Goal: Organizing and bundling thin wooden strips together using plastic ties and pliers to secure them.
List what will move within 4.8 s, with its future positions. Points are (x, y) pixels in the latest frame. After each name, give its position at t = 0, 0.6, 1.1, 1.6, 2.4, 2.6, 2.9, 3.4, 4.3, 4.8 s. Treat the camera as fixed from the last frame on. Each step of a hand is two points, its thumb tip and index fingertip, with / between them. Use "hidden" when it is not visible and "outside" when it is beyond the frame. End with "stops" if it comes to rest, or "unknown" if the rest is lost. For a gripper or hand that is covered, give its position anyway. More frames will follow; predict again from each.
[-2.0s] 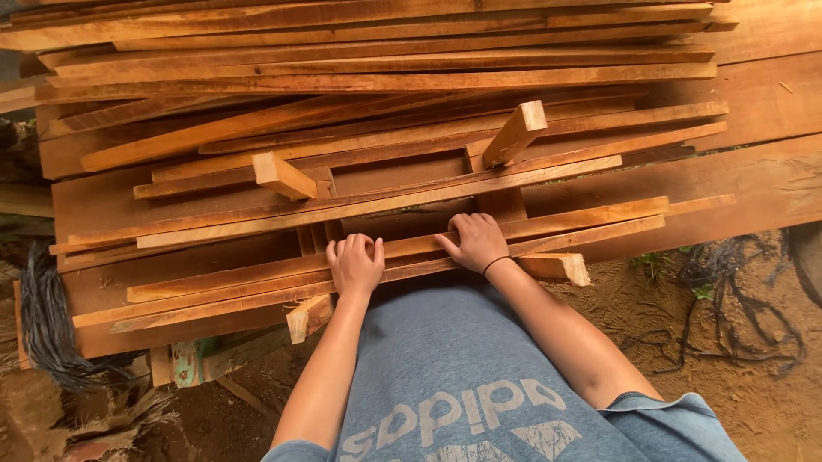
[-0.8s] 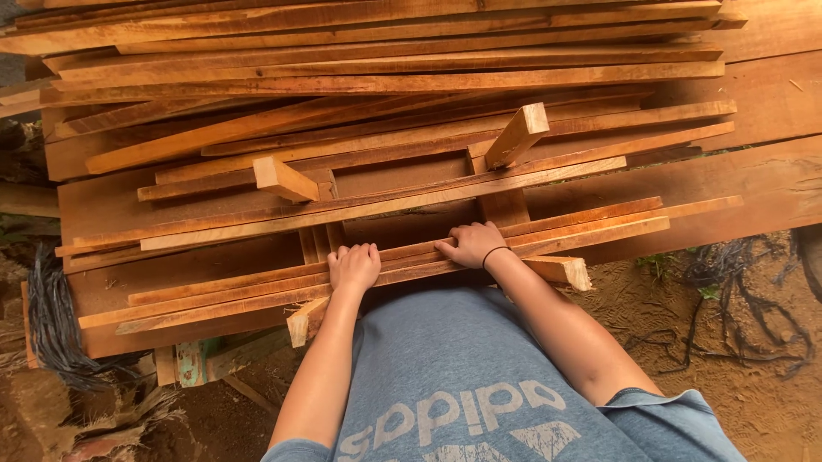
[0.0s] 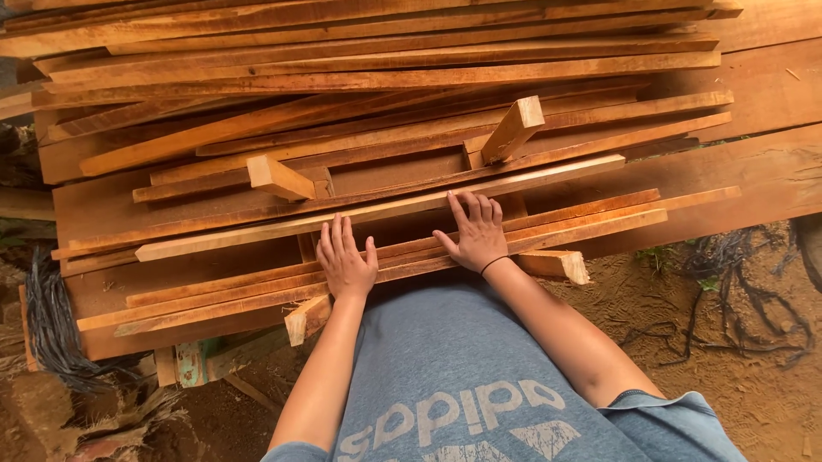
pale short wooden strip: (388, 210) (394, 235) (400, 237) (398, 253) (401, 251) (403, 255) (403, 254) (405, 252) (409, 258) (406, 232)
left hand: (369, 240)/(348, 219) (367, 240)/(360, 236) (369, 237)/(359, 236) (372, 249)/(368, 255) (374, 258)/(368, 248) (377, 262)/(373, 255) (378, 249)/(367, 256) (386, 261)/(375, 251) (392, 265)/(382, 259) (391, 236)/(378, 231)
right hand: (436, 233)/(450, 193) (437, 231)/(452, 216) (439, 233)/(451, 221) (439, 250)/(448, 233) (440, 252)/(441, 232) (438, 255)/(440, 240) (441, 254)/(446, 239) (442, 253)/(440, 236) (435, 257)/(440, 246) (433, 232)/(437, 219)

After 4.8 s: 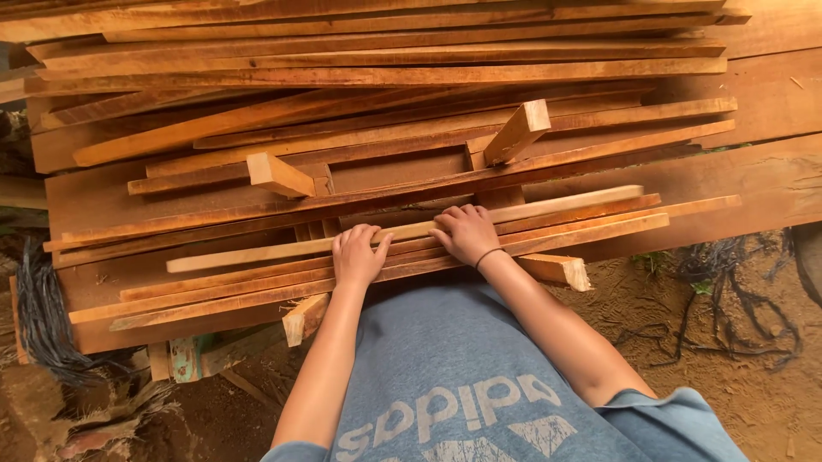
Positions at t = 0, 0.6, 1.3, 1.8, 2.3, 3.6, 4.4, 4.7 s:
long reddish wooden strip: (383, 205) (383, 205) (383, 205) (381, 207) (391, 224) (412, 234) (409, 255) (409, 256)
left hand: (391, 236)/(378, 230) (382, 237)/(378, 238) (389, 239)/(361, 213) (392, 240)/(361, 216) (388, 234)/(362, 220) (387, 243)/(372, 232) (392, 263)/(382, 256) (405, 278)/(385, 254)
right hand: (433, 233)/(437, 220) (435, 231)/(440, 202) (425, 230)/(444, 194) (426, 224)/(446, 192) (424, 226)/(443, 204) (435, 244)/(444, 223) (446, 253)/(449, 238) (445, 253)/(450, 239)

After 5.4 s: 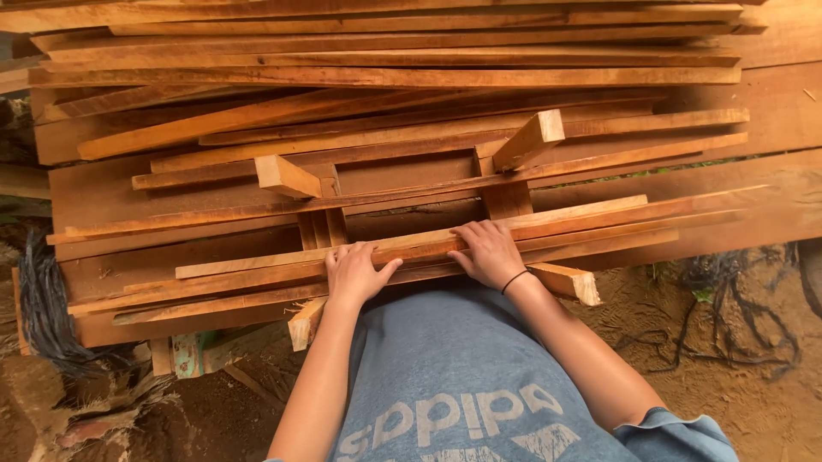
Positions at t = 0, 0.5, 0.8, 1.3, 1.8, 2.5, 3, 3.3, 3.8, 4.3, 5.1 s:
left hand: (396, 261)/(375, 249) (395, 271)/(383, 251) (400, 292)/(384, 252) (403, 279)/(385, 253) (396, 257)/(375, 247) (394, 261)/(388, 247) (399, 287)/(390, 259) (391, 231)/(391, 233) (394, 228)/(381, 212) (389, 229)/(384, 226) (390, 228)/(375, 214)
right hand: (453, 253)/(454, 230) (444, 266)/(447, 244) (444, 285)/(447, 242) (444, 284)/(449, 246) (443, 263)/(452, 237) (443, 259)/(449, 238) (456, 279)/(451, 247) (456, 279)/(449, 246) (427, 228)/(444, 188) (417, 205)/(415, 188) (407, 213)/(415, 205)

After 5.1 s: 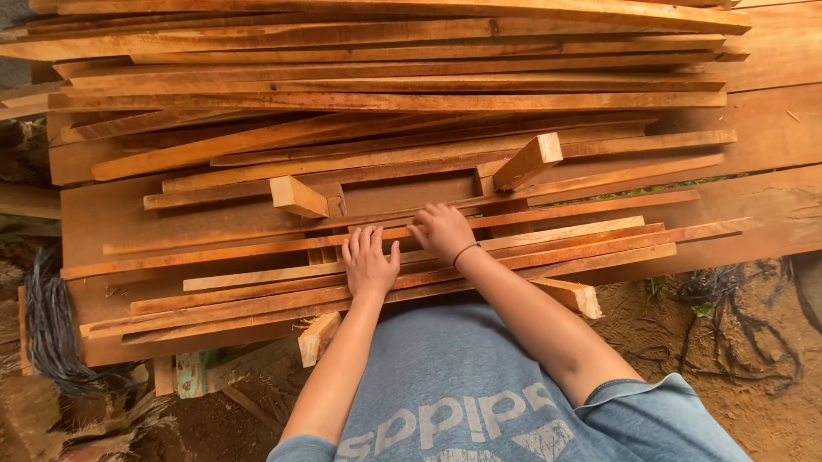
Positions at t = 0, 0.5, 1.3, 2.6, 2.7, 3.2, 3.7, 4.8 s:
long orange wooden strip: (392, 232) (398, 241) (406, 261) (403, 269) (403, 269) (403, 269) (403, 269) hidden
thin curved wooden strip: (414, 213) (414, 213) (414, 213) (429, 243) (431, 240) (426, 245) (421, 244) hidden
left hand: (395, 244)/(380, 230) (396, 241)/(376, 230) (394, 265)/(390, 263) (400, 244)/(382, 238) (399, 243)/(381, 239) (388, 241)/(383, 248) (388, 244)/(386, 248) (379, 309)/(397, 331)
right hand: (412, 229)/(419, 222) (430, 233)/(440, 225) (444, 269)/(449, 249) (421, 233)/(432, 235) (421, 235)/(433, 235) (418, 250)/(438, 239) (422, 249)/(431, 241) (430, 304)/(417, 246)

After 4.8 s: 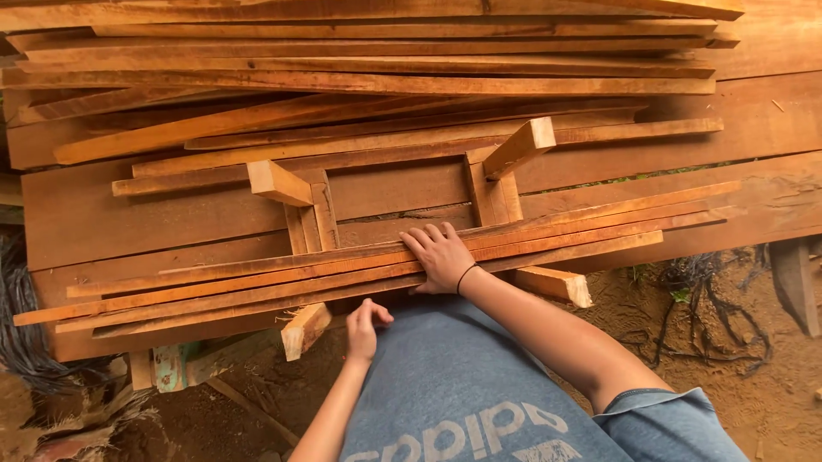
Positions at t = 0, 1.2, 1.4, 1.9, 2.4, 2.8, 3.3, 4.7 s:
bundle of wooden strips: (398, 267) (392, 216) (398, 212) (404, 213) (395, 213) (380, 212) stops
left hand: (365, 299)/(384, 321) (351, 219)/(369, 224) (397, 239)/(407, 246) (374, 186)/(370, 200) (377, 186)/(372, 199) (317, 199)/(312, 197) (39, 292)/(42, 291) outside
right hand: (418, 293)/(405, 234) (402, 238)/(384, 184) (396, 240)/(382, 186) (401, 240)/(388, 190) (400, 243)/(390, 190) (307, 214)/(319, 206) (45, 319)/(44, 297) (25, 316)/(27, 303)

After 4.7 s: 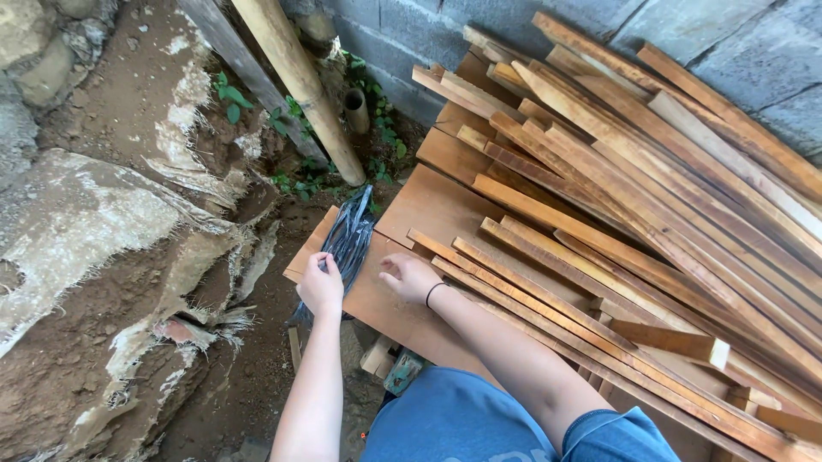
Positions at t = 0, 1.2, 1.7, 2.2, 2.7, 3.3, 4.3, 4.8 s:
black plastic tie: (329, 261) (547, 325) (562, 329) (557, 333) (565, 381) (570, 376) (574, 332) (582, 336)
left hand: (330, 259)/(328, 258) (497, 331)/(496, 335) (508, 318)/(521, 318) (519, 324)/(527, 323) (523, 330)/(527, 325) (561, 362)/(553, 375) (591, 364)/(580, 374) (610, 352)/(586, 318)
right hand: (384, 276)/(384, 265) (554, 269)/(553, 256) (584, 281)/(579, 305) (570, 289)/(569, 303) (568, 293)/(571, 295) (597, 326)/(586, 325) (606, 353)/(598, 351) (597, 347)/(588, 348)

